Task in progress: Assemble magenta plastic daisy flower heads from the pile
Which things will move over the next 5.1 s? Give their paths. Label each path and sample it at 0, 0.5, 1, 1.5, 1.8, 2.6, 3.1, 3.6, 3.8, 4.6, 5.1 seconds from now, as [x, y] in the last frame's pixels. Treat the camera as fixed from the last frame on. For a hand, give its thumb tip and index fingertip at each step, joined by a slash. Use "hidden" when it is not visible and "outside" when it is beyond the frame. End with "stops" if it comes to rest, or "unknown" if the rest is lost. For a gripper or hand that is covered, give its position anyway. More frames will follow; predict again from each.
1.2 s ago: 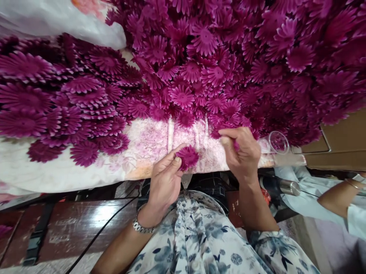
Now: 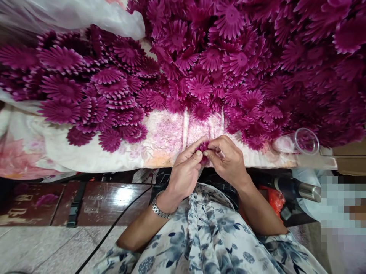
left hand: [205, 149]/[208, 139] [200, 147]/[201, 138] [205, 149]/[209, 141] [199, 146]/[202, 138] [201, 147]/[204, 138] [198, 144]/[205, 136] [197, 145]/[201, 137] [196, 142]/[202, 140] [206, 145]/[212, 140] [208, 154]/[208, 146] [208, 155]/[211, 146]
right hand: [207, 148]/[209, 152] [277, 113]/[281, 106] [204, 153]/[208, 155] [275, 116]/[276, 111] [252, 111]/[250, 102] [202, 150]/[205, 150] [237, 130]/[234, 129] [300, 141]/[303, 136] [281, 148]/[287, 138] [245, 155]/[236, 152] [208, 154]/[205, 155]

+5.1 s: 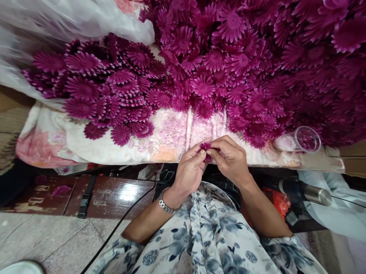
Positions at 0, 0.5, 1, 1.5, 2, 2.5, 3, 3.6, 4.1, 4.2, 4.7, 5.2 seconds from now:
stack of magenta daisy petal layers: [206, 151] [206, 146] [207, 151] [210, 144] [206, 146] [197, 150] [186, 139] [178, 139] [210, 144] [215, 145] [213, 141] [215, 138]
left hand: [209, 149]/[212, 141] [208, 145]/[209, 137] [206, 148]/[209, 139] [200, 141]/[205, 135] [210, 146]/[209, 136] [194, 148]/[195, 138] [177, 134]/[182, 128] [183, 141]/[186, 131] [218, 145]/[216, 133] [217, 147]/[218, 136] [216, 138]/[215, 130] [220, 135]/[216, 131]
right hand: [209, 149]/[206, 149] [214, 149]/[212, 143] [213, 147]/[208, 149] [254, 118]/[255, 107] [207, 147]/[208, 147] [218, 140]/[217, 142] [236, 122]/[233, 118] [186, 140]/[180, 140] [217, 141]/[215, 146] [218, 142]/[216, 148] [272, 108]/[274, 102] [253, 122]/[254, 113]

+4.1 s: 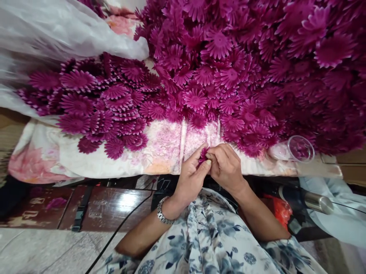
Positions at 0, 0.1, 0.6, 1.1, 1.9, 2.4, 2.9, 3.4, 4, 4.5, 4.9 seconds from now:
stack of magenta daisy petal layers: [203, 157] [208, 158] [206, 155] [208, 151] [207, 158] [201, 161] [201, 168] [198, 165] [195, 161] [198, 167] [197, 163]
left hand: [210, 159]/[209, 144] [210, 160]/[212, 147] [208, 152]/[208, 143] [212, 148]/[209, 144] [211, 157]/[209, 162] [207, 157]/[202, 162] [204, 155]/[199, 171] [208, 163]/[204, 166] [203, 156]/[198, 164] [200, 156]/[196, 173] [206, 166]/[200, 170]
right hand: [210, 154]/[208, 159] [211, 155]/[209, 161] [264, 120]/[266, 114] [246, 133]/[247, 124] [212, 154]/[209, 156] [215, 157]/[209, 152] [213, 161]/[209, 153] [226, 134]/[224, 126] [208, 160]/[202, 154] [199, 169]/[199, 158] [206, 159]/[204, 158]

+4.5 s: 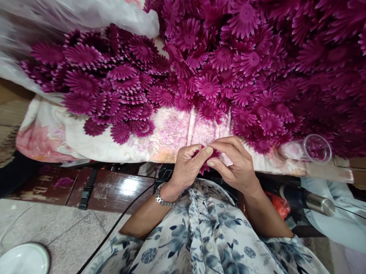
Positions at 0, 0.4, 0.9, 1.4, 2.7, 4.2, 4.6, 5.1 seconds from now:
stack of magenta daisy petal layers: [207, 158] [206, 155] [209, 160] [205, 153] [203, 156] [225, 153] [218, 152] [211, 155]
left hand: [210, 147]/[203, 164] [215, 158]/[208, 162] [212, 158]/[208, 164] [211, 153]/[207, 159] [212, 159]/[201, 165] [223, 158]/[222, 157] [220, 151]/[216, 152] [210, 149]/[207, 153]
right hand: [209, 160]/[209, 149] [216, 151]/[214, 150] [226, 144]/[222, 143] [227, 141]/[221, 135] [223, 152]/[221, 154] [229, 153]/[230, 162] [222, 149]/[224, 150] [250, 113]/[249, 111]

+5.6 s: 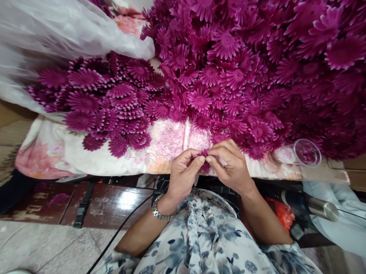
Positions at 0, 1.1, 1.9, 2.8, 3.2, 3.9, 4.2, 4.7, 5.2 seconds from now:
stack of magenta daisy petal layers: [204, 160] [203, 168] [204, 169] [205, 162] [205, 163] [204, 169] [204, 172] [201, 165] [203, 160]
left hand: [207, 158]/[203, 160] [210, 161]/[206, 176] [212, 175]/[208, 186] [209, 169]/[211, 168] [213, 166]/[209, 170] [207, 165]/[203, 173] [205, 163]/[201, 178] [194, 164]/[193, 178] [201, 160]/[199, 165]
right hand: [208, 157]/[207, 158] [222, 162]/[216, 162] [215, 163]/[214, 168] [211, 161]/[208, 154] [213, 161]/[214, 164] [214, 161]/[209, 164] [207, 170]/[209, 167] [229, 148]/[227, 152] [216, 156]/[215, 152]

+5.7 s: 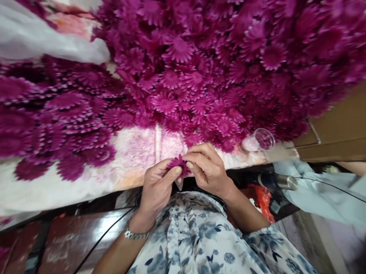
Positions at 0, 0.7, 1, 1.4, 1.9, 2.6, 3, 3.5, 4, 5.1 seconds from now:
stack of magenta daisy petal layers: [179, 166] [203, 158] [205, 155] [188, 167] [184, 165] [190, 164] [192, 161] [194, 166] [191, 172] [186, 167]
left hand: [184, 168]/[181, 169] [208, 157]/[198, 158] [208, 156]/[200, 161] [190, 149]/[189, 155] [189, 153]/[186, 160] [187, 158]/[181, 177] [191, 166]/[192, 167] [195, 172]/[192, 176] [192, 172]/[190, 174] [185, 166]/[182, 167]
right hand: [194, 163]/[187, 159] [252, 148]/[255, 144] [254, 156]/[259, 146] [191, 179]/[189, 159] [197, 173]/[192, 162] [190, 171]/[189, 164] [194, 164]/[195, 162] [197, 167]/[199, 173] [195, 169]/[194, 165] [194, 163]/[193, 150]

